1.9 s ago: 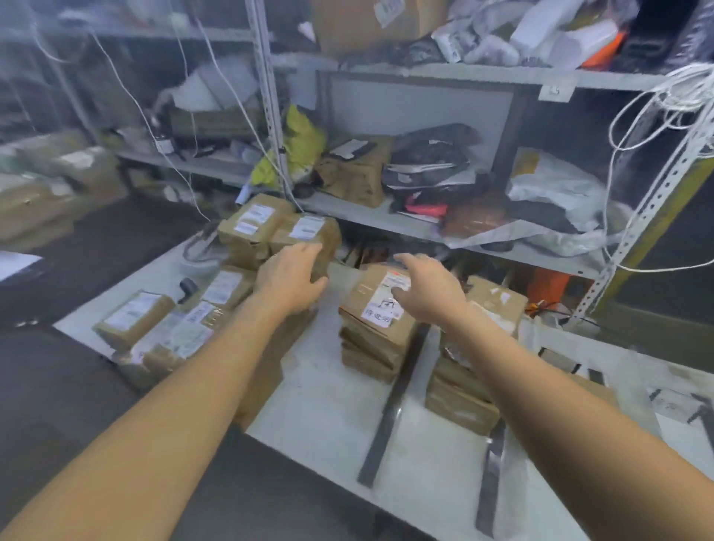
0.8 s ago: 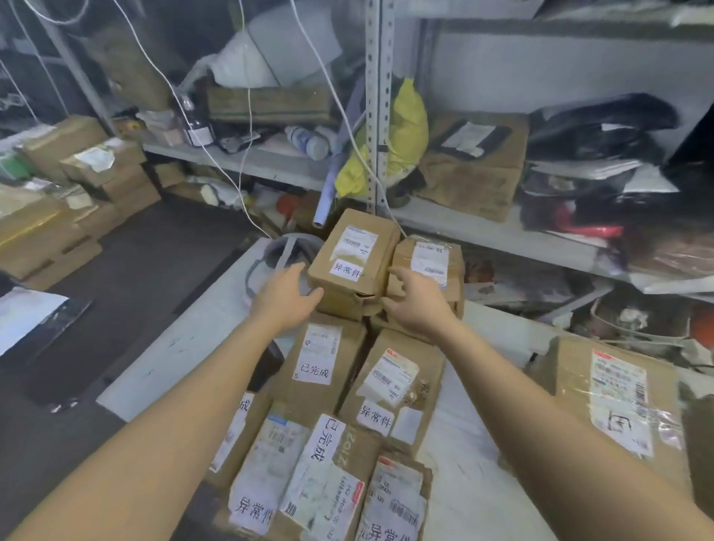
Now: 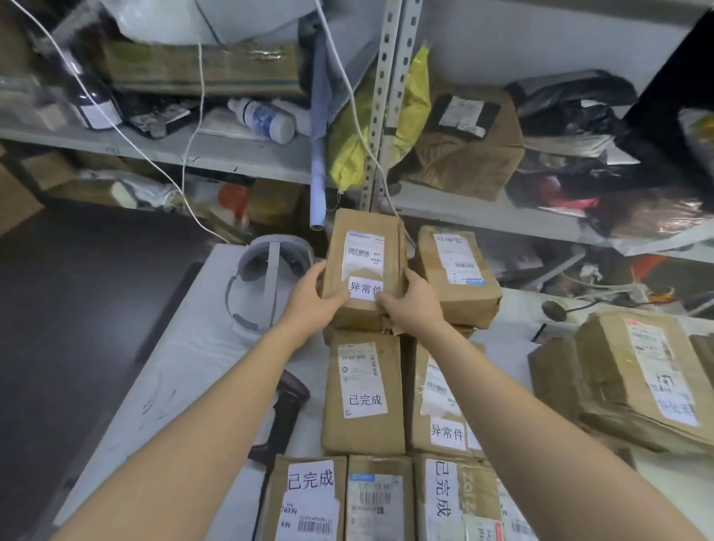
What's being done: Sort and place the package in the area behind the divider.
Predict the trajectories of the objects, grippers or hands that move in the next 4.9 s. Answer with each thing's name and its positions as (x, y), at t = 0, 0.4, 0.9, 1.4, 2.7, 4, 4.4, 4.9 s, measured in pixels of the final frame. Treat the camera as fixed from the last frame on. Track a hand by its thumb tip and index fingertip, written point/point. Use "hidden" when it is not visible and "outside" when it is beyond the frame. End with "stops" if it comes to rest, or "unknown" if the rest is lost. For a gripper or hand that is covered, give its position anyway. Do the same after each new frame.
flat cardboard box labeled 异常件: (365, 263) (390, 233) outside outside outside outside stops
left hand: (349, 290)/(335, 262) (370, 264)/(349, 227) outside/(677, 276) outside outside outside outside (640, 440)/(587, 377)
right hand: (381, 293)/(397, 272) (401, 275)/(423, 250) outside outside outside outside outside outside/(705, 347)

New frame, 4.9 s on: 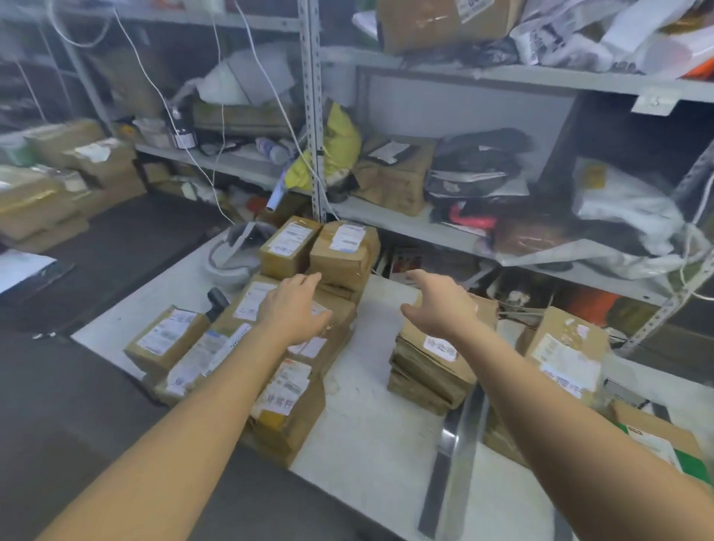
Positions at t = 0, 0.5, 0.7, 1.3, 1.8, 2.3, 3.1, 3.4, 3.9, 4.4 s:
taped cardboard box with blue-marked label: (345, 249) (345, 249) (346, 250) (352, 248) (410, 225) (623, 332) outside outside outside outside
left hand: (333, 306)/(317, 267) (311, 264)/(298, 244) (316, 251)/(304, 237) (325, 245)/(326, 233) (375, 231)/(380, 211) (586, 353)/(585, 317) outside outside outside outside
right hand: (403, 303)/(409, 270) (355, 268)/(367, 252) (345, 255)/(361, 247) (338, 246)/(352, 246) (393, 235)/(410, 231) (638, 378)/(654, 373) outside outside outside outside

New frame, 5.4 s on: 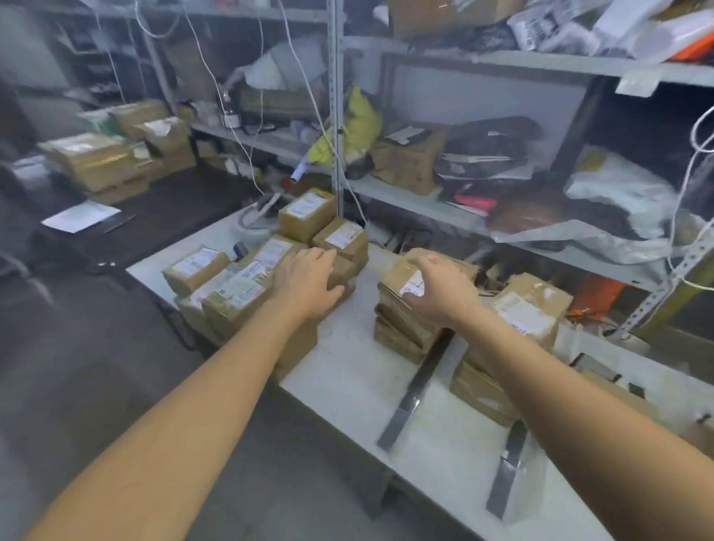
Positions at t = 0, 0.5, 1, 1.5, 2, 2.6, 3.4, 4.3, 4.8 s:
yellow-edged box labeled 处理中: (307, 213) (307, 213) (307, 213) (309, 208) (328, 189) (419, 194) (542, 277) stops
left hand: (344, 281)/(334, 250) (296, 226)/(287, 206) (274, 206)/(269, 196) (291, 205)/(293, 197) (305, 193)/(307, 179) (390, 213)/(391, 188) (525, 276)/(519, 259) (430, 248)/(419, 222) (282, 232)/(285, 207)
right hand: (406, 293)/(409, 259) (338, 229)/(343, 208) (305, 218)/(318, 207) (291, 210)/(303, 208) (306, 194)/(321, 186) (391, 214)/(404, 201) (533, 279)/(552, 274) (479, 254)/(496, 233) (342, 248)/(353, 226)

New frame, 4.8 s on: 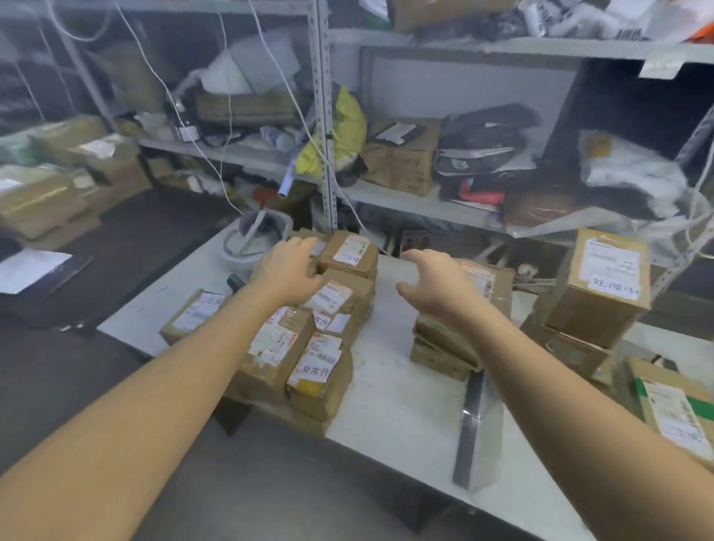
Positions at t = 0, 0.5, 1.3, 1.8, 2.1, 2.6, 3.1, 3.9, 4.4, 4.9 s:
cardboard box with red-logo label and 异常件 sticker: (337, 305) (337, 305) (334, 302) (336, 305) (342, 303) (351, 270) (398, 250) outside outside outside
left hand: (323, 271)/(316, 239) (278, 273)/(281, 250) (319, 293)/(325, 284) (321, 307)/(322, 288) (323, 302)/(327, 282) (329, 265)/(337, 241) (377, 243)/(384, 202) outside outside outside
right hand: (400, 281)/(403, 252) (339, 281)/(350, 265) (343, 299)/(358, 292) (334, 304)/(361, 294) (339, 305)/(365, 293) (352, 272)/(385, 258) (395, 254)/(448, 243) outside outside outside

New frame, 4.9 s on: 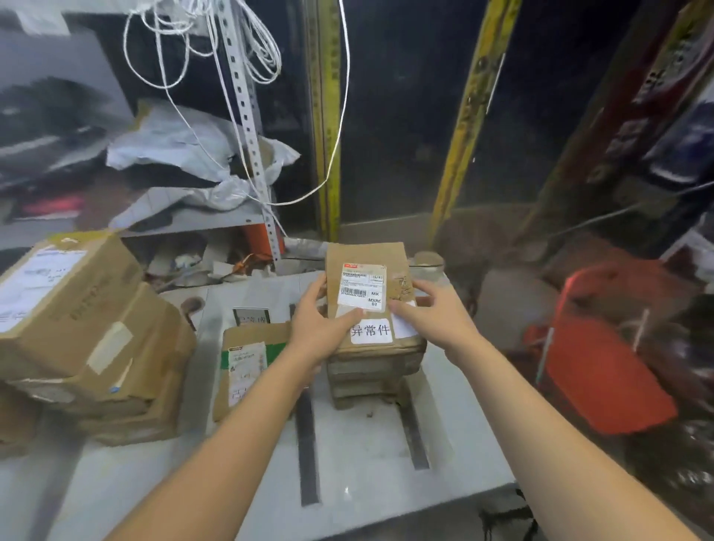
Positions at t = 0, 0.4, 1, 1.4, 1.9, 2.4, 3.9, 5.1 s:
left hand: (364, 308)/(331, 272) (371, 318)/(336, 285) (363, 311)/(327, 283) (339, 313)/(300, 282) (41, 366)/(9, 319) outside outside outside
right hand: (389, 303)/(396, 282) (392, 312)/(398, 293) (392, 307)/(398, 286) (381, 289)/(388, 265) (149, 328)/(154, 285) outside outside outside

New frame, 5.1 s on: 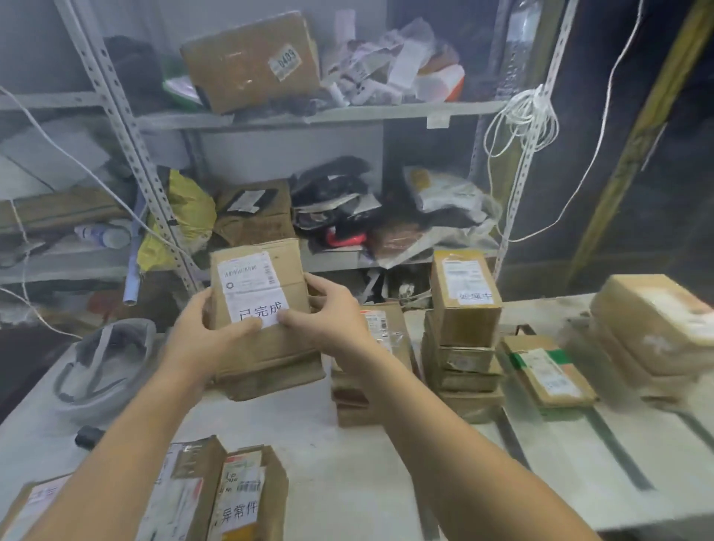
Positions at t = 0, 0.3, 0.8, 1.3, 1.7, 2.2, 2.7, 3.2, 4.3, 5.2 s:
large cardboard box labeled 已完成: (264, 316) (358, 265) (548, 216) (647, 278) (581, 328) (573, 338) (615, 334) (650, 364) hidden hidden
left hand: (257, 316)/(221, 285) (356, 262)/(315, 227) (543, 209)/(491, 175) (629, 278)/(572, 254) (578, 335)/(540, 311) (581, 347)/(537, 320) (595, 333)/(549, 299) (507, 279)/(472, 229) (188, 346)/(173, 324) (217, 352)/(216, 332)
right hand: (277, 313)/(288, 275) (371, 265)/(382, 235) (559, 222)/(576, 189) (652, 282)/(643, 256) (593, 334)/(587, 311) (584, 347)/(582, 329) (608, 338)/(597, 313) (529, 269)/(512, 230) (246, 323)/(247, 300) (246, 351)/(247, 347)

